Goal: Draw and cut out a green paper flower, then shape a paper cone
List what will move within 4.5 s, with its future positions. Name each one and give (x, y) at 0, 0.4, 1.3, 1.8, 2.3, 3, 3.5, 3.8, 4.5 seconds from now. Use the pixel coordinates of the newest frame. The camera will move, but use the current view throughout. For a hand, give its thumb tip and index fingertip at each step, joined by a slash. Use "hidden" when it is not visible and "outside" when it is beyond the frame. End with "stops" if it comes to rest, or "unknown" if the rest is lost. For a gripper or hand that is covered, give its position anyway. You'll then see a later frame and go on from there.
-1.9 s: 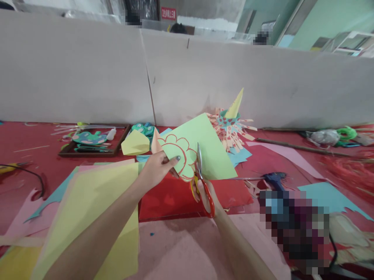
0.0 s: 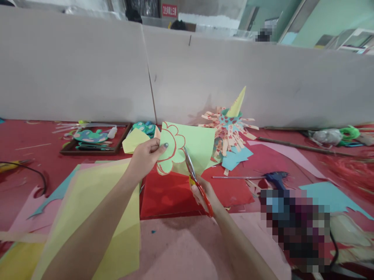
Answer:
left hand: (168, 146)/(156, 154) (172, 150)/(160, 156) (172, 151)/(160, 158) (169, 148)/(161, 153) (167, 148)/(161, 151) (168, 149)/(163, 154) (173, 150)/(166, 152) (178, 152)/(172, 153) (182, 156)/(178, 164)

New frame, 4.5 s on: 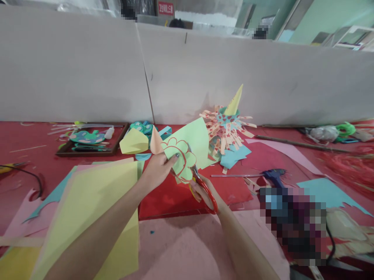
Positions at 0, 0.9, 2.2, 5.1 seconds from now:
left hand: (179, 156)/(176, 164) (190, 164)/(187, 180) (191, 160)/(190, 175) (183, 160)/(178, 167)

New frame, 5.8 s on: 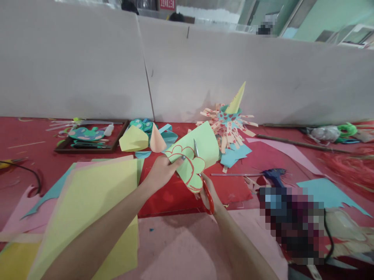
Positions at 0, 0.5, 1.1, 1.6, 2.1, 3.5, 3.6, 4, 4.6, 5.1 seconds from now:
left hand: (184, 157)/(180, 167) (182, 155)/(175, 163) (181, 154)/(172, 162) (179, 152)/(173, 159) (179, 152)/(174, 158) unknown

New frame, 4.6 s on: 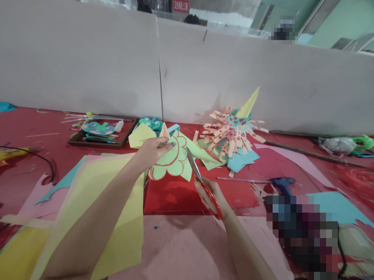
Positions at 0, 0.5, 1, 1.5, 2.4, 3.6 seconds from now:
left hand: (174, 146)/(167, 152) (173, 147)/(162, 153) (171, 149)/(157, 152) (171, 151)/(156, 152) (176, 155)/(161, 157) (170, 159)/(158, 162)
right hand: (193, 185)/(197, 189) (192, 185)/(201, 192) (194, 186)/(202, 194) (196, 186)/(206, 194) (195, 189)/(204, 192) (192, 194)/(203, 196)

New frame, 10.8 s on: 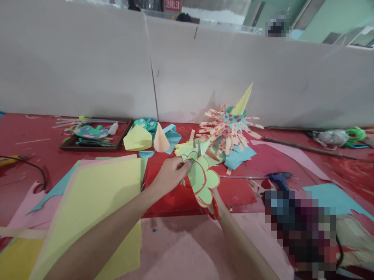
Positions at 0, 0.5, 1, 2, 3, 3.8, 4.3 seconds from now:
left hand: (191, 161)/(181, 173) (192, 162)/(183, 174) (190, 159)/(179, 169) (185, 155)/(173, 163) (182, 153)/(171, 161) (179, 153)/(169, 160) (174, 152)/(167, 159)

